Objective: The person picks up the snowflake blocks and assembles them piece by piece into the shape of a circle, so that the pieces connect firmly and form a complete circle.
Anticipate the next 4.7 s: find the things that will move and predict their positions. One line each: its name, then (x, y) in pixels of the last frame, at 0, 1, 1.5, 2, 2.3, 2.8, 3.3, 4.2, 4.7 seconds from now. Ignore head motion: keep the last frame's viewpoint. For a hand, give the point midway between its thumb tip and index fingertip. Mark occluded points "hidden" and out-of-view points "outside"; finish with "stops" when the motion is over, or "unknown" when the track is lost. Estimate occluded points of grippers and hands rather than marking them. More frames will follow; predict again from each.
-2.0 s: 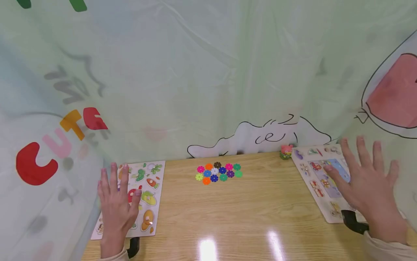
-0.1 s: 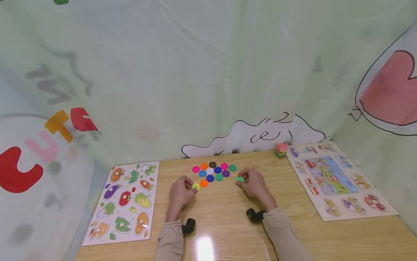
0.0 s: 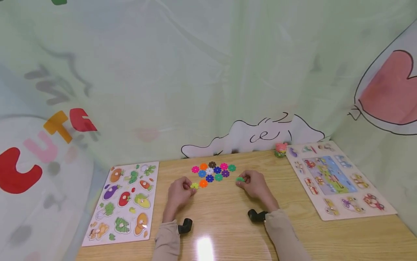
yellow-green snowflake block: (194, 186) (205, 173) (209, 179) (210, 180) (211, 180) (189, 172) (185, 170) (196, 172) (200, 174)
light green snowflake block: (240, 179) (219, 173) (219, 175) (217, 176) (218, 177) (202, 175) (188, 174) (204, 171) (210, 172)
purple snowflake block: (225, 173) (225, 173) (225, 173) (225, 173) (225, 173) (225, 173) (228, 177) (231, 165) (227, 166)
left hand: (203, 187) (213, 175) (218, 181) (220, 180) (220, 179) (200, 174) (197, 173) (209, 176) (213, 178)
right hand: (248, 181) (232, 172) (230, 175) (229, 176) (228, 175) (241, 163) (237, 179) (241, 167) (239, 163)

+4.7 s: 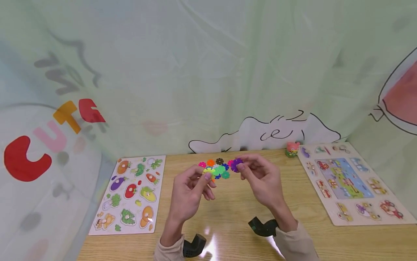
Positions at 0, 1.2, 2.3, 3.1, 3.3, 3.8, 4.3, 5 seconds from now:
yellow-green snowflake block: (209, 173) (215, 182) (208, 178) (213, 180) (214, 181) (222, 189) (226, 194) (227, 198)
light green snowflake block: (219, 171) (220, 177) (202, 173) (207, 173) (208, 174) (217, 181) (222, 184) (224, 188)
purple snowflake block: (237, 165) (227, 169) (198, 166) (202, 167) (203, 167) (214, 172) (220, 175) (222, 179)
teal green snowflake block: (225, 175) (225, 175) (225, 175) (233, 182) (233, 182) (227, 162) (226, 165) (223, 170)
left hand: (221, 177) (227, 181) (209, 167) (213, 168) (213, 168) (223, 173) (229, 176) (232, 179)
right hand: (249, 163) (241, 166) (235, 174) (239, 184) (240, 182) (239, 160) (238, 163) (235, 167)

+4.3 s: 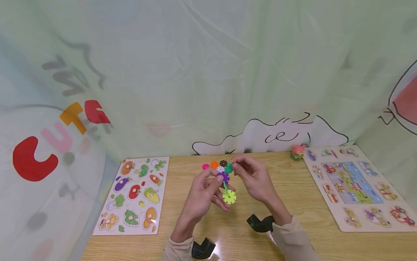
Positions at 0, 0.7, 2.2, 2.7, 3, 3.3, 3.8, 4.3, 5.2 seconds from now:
yellow-green snowflake block: (229, 196) (231, 201) (213, 178) (220, 183) (222, 185) (223, 186) (220, 193) (223, 198) (222, 205)
light green snowflake block: (225, 187) (228, 191) (206, 176) (213, 179) (215, 181) (216, 182) (215, 187) (219, 192) (219, 197)
purple snowflake block: (223, 178) (226, 182) (199, 172) (206, 175) (209, 176) (210, 176) (211, 178) (216, 183) (219, 189)
teal green snowflake block: (229, 168) (227, 174) (194, 165) (204, 168) (206, 170) (206, 170) (210, 171) (219, 177) (222, 181)
orange snowflake block: (211, 180) (211, 180) hidden (218, 192) (220, 193) (222, 193) (226, 173) (230, 166) (228, 173)
left hand: (233, 178) (236, 182) (207, 165) (214, 168) (216, 169) (217, 170) (219, 174) (228, 180) (230, 184)
right hand: (242, 165) (239, 170) (222, 191) (226, 189) (229, 192) (231, 193) (235, 172) (241, 164) (239, 170)

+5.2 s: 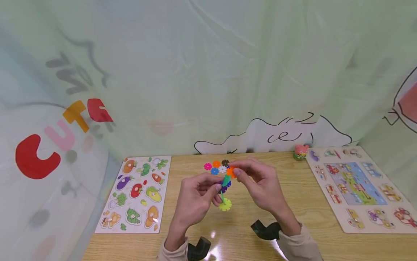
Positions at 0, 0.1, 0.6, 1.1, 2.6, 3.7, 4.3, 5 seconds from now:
yellow-green snowflake block: (225, 204) (224, 205) (220, 208) (218, 200) (207, 189) (230, 207) (229, 213) (231, 213)
light green snowflake block: (222, 197) (221, 198) (218, 199) (214, 192) (200, 186) (222, 201) (222, 207) (224, 207)
purple snowflake block: (222, 189) (221, 189) (218, 190) (212, 184) (192, 181) (214, 193) (216, 197) (217, 198)
teal green snowflake block: (225, 181) (225, 181) (222, 183) (212, 176) (190, 172) (214, 184) (216, 188) (217, 190)
orange snowflake block: (231, 173) (231, 173) (226, 174) (217, 168) (189, 163) (215, 173) (218, 179) (219, 180)
dark blue snowflake block: (226, 182) (226, 182) (226, 182) (226, 182) (231, 180) (233, 166) (228, 173) (229, 175)
left hand: (233, 184) (232, 184) (229, 184) (219, 178) (199, 166) (226, 176) (231, 178) (231, 178)
right hand: (242, 170) (241, 171) (238, 171) (243, 160) (239, 180) (243, 166) (238, 171) (239, 172)

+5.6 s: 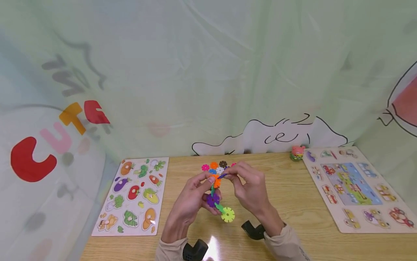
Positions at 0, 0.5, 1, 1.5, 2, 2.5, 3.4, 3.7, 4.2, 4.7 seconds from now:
yellow-green snowflake block: (228, 215) (229, 212) (219, 197) (221, 198) (224, 200) (226, 201) (233, 205) (234, 209) (232, 211) (229, 214)
light green snowflake block: (220, 208) (220, 207) (211, 195) (212, 198) (215, 198) (217, 199) (224, 204) (225, 206) (223, 208) (222, 211)
purple snowflake block: (213, 200) (213, 199) (202, 192) (204, 194) (207, 195) (210, 195) (216, 199) (217, 201) (215, 202) (215, 205)
teal green snowflake block: (213, 191) (211, 191) (198, 184) (200, 187) (203, 187) (206, 188) (213, 192) (214, 194) (212, 195) hidden
orange snowflake block: (216, 181) (214, 182) (197, 177) (198, 180) (203, 179) (206, 179) (215, 184) (216, 185) (216, 186) (215, 189)
dark blue snowflake block: (222, 175) (218, 176) (200, 169) (201, 171) (205, 172) (209, 172) (219, 174) (219, 176) (218, 178) (217, 180)
teal green snowflake block: (244, 168) (244, 168) (244, 168) (245, 171) (250, 180) (241, 169) (228, 170) (228, 170) (225, 172) (224, 174)
left hand: (226, 179) (225, 179) (209, 175) (212, 173) (217, 174) (219, 176) (226, 180) (227, 181) stops
right hand: (233, 173) (230, 175) (248, 161) (250, 178) (257, 181) (251, 168) (240, 168) (239, 167) (236, 170) (234, 172)

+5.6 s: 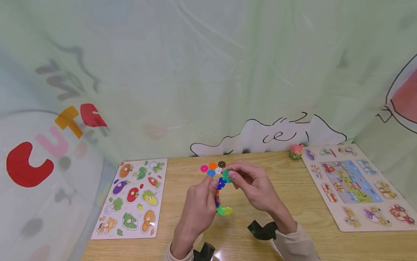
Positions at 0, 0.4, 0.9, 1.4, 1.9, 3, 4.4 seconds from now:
yellow-green snowflake block: (227, 211) (225, 210) (223, 210) (223, 210) (222, 208) (206, 202) (210, 213)
light green snowflake block: (220, 210) (219, 210) (218, 211) (218, 211) (218, 210) (199, 200) (202, 210)
purple snowflake block: (217, 203) (216, 203) hidden hidden hidden (191, 196) (194, 204)
orange snowflake block: (216, 193) (216, 192) hidden hidden hidden (186, 180) (190, 188)
dark blue snowflake block: (220, 183) (220, 183) (221, 185) (220, 183) (220, 185) (186, 173) (188, 179)
teal green snowflake block: (227, 175) (226, 174) (227, 177) (229, 175) (226, 177) (190, 166) (191, 171)
pink snowflake block: (232, 166) (232, 166) (232, 166) (232, 166) (232, 166) (232, 166) (241, 168)
left hand: (227, 187) (227, 187) (227, 189) (226, 188) (226, 188) (198, 171) (198, 169)
right hand: (237, 173) (235, 175) (236, 177) (238, 172) (237, 177) (253, 157) (249, 171)

